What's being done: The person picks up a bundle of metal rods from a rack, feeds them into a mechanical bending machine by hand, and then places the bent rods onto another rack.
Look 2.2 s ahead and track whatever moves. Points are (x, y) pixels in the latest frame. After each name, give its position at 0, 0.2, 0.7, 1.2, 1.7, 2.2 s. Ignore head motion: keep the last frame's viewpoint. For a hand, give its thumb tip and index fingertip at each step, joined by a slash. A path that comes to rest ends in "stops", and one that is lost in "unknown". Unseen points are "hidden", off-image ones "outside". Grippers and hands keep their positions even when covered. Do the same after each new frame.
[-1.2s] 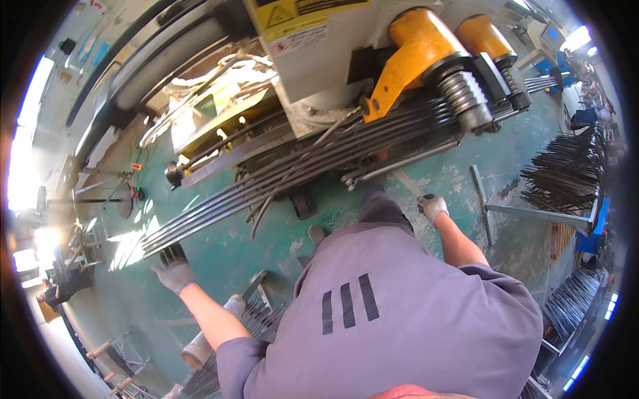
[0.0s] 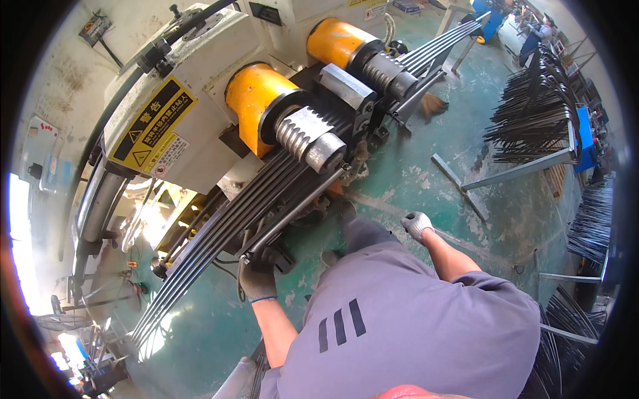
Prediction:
bundle of dark metal rods: (285, 170) (280, 169) (322, 129) (258, 175) (277, 135) (283, 130)
left hand: (255, 259)/(255, 245) (228, 261)/(234, 249) (182, 279)/(184, 252) (107, 187)/(103, 180) (248, 12)/(233, 9) outside
right hand: (402, 220)/(405, 221) (393, 193)/(395, 194) (377, 127)/(372, 119) (358, 101)/(351, 102) (350, 112)/(348, 88) (352, 87)/(350, 81)

